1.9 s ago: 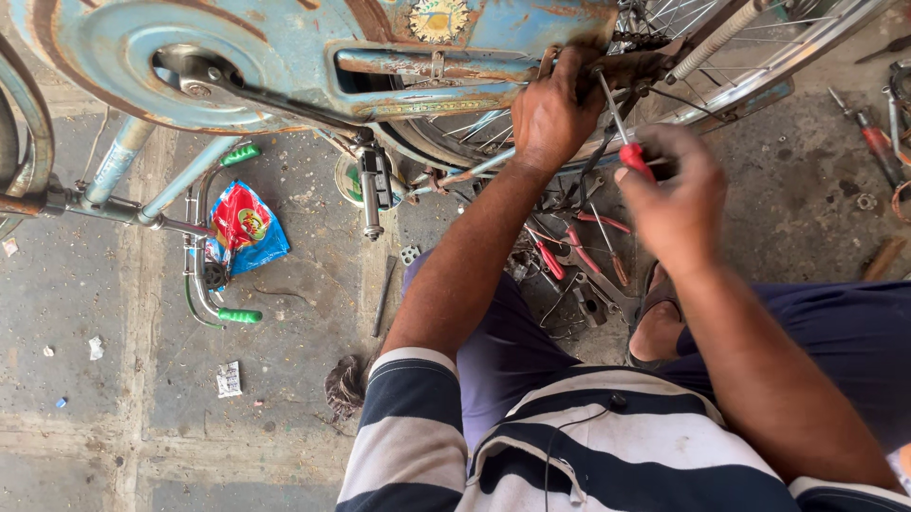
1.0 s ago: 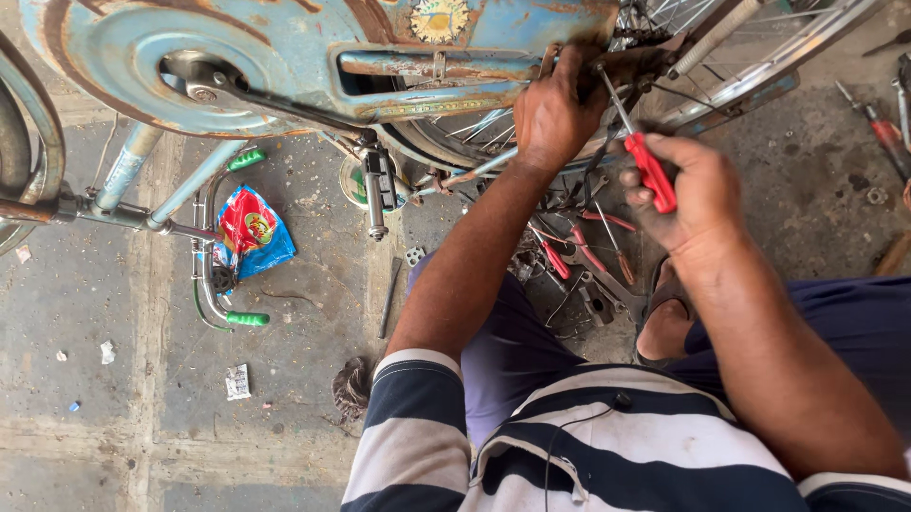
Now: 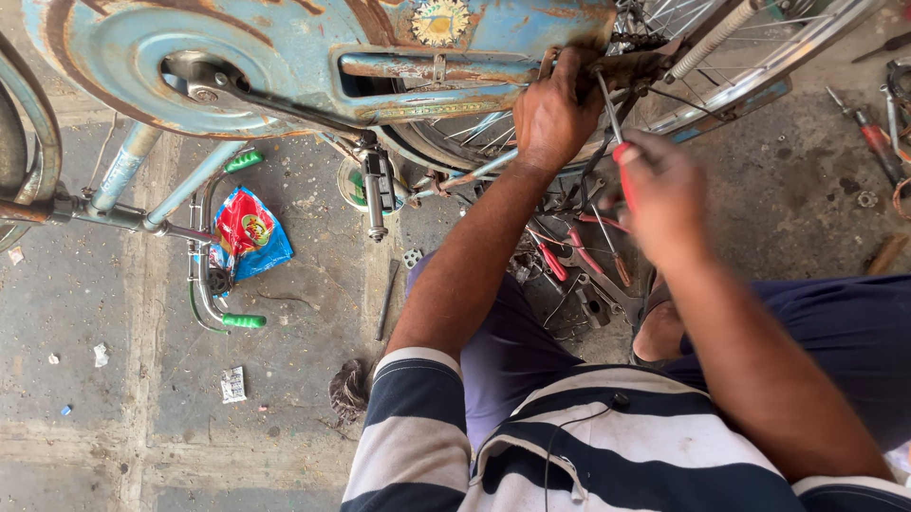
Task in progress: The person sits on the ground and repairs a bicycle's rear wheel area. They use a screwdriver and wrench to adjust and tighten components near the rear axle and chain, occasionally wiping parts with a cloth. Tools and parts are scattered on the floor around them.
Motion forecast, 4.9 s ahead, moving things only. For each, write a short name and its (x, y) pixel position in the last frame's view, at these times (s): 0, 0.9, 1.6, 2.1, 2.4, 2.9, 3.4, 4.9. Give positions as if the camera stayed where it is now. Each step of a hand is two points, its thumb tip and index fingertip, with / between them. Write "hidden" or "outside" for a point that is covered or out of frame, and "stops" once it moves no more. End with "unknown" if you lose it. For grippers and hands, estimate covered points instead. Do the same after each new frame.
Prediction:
short red-handled screwdriver: (621, 145) (620, 139) (628, 140) (625, 144) (616, 145) (637, 136) (646, 136) (593, 245)
left hand: (602, 80)/(590, 53) (598, 79)/(586, 55) (606, 84)/(588, 59) (602, 87)/(588, 60) (599, 86)/(586, 56) (604, 81)/(590, 53) (603, 82)/(588, 54) (579, 131)/(577, 135)
right hand: (625, 156)/(633, 129) (632, 158)/(641, 131) (621, 171)/(627, 144) (628, 143)/(622, 132) (632, 159)/(637, 134) (646, 146)/(653, 124) (655, 148)/(663, 113) (584, 291)/(566, 270)

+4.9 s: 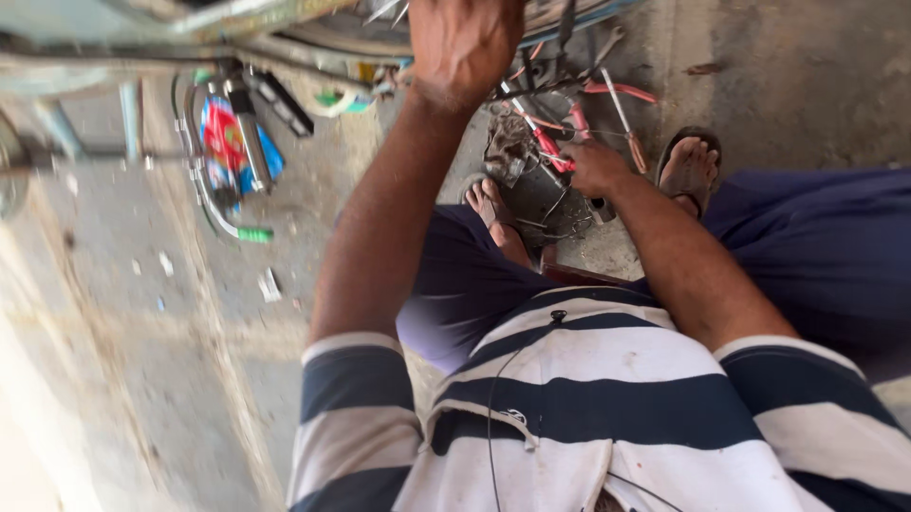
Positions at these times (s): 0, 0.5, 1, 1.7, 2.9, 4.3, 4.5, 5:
short red-handled screwdriver: (567, 134) (555, 191) (567, 205) stops
long red-handled screwdriver: (530, 124) (530, 124) (555, 126) (601, 149) (801, 167) (750, 174) (765, 181) (789, 158)
right hand: (579, 175)/(561, 149) (549, 188)/(542, 177) (579, 181)/(568, 167) (605, 180)/(630, 160) (790, 307)/(863, 253) (775, 293)/(780, 236) (745, 352)/(796, 285) (776, 326)/(820, 272)

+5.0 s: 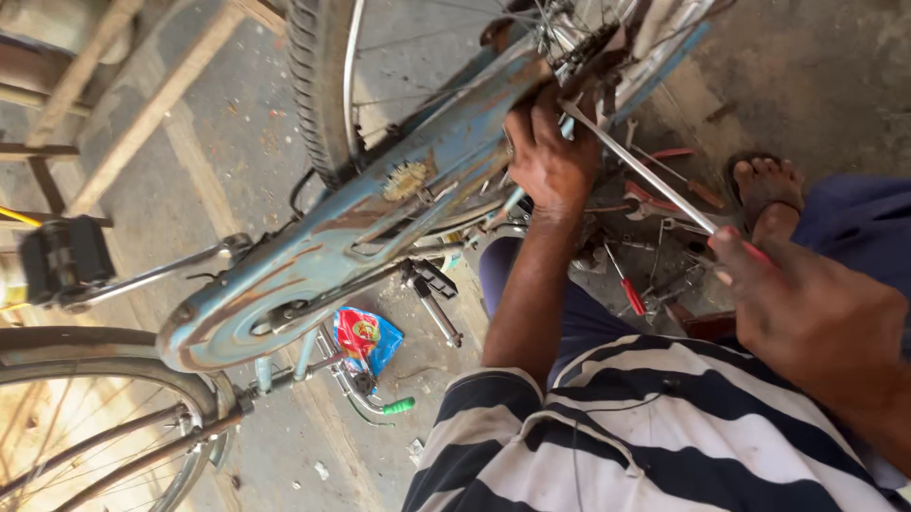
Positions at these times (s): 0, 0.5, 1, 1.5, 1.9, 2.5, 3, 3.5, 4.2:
long red-handled screwdriver: (680, 202) (676, 203) (666, 206) (673, 213) (680, 221) (671, 217) (665, 215) (689, 193) (686, 208)
left hand: (590, 95)/(556, 86) (582, 100)/(544, 87) (568, 120)/(544, 95) (570, 164)/(545, 136) (587, 139)/(550, 105) stops
right hand: (743, 286)/(738, 246) (724, 276)/(720, 232) (723, 277)/(708, 235) (736, 287)/(733, 241) (732, 287)/(728, 248) (723, 280)/(712, 246) (710, 281)/(707, 246) (742, 249)/(735, 211) (738, 275)/(738, 236)

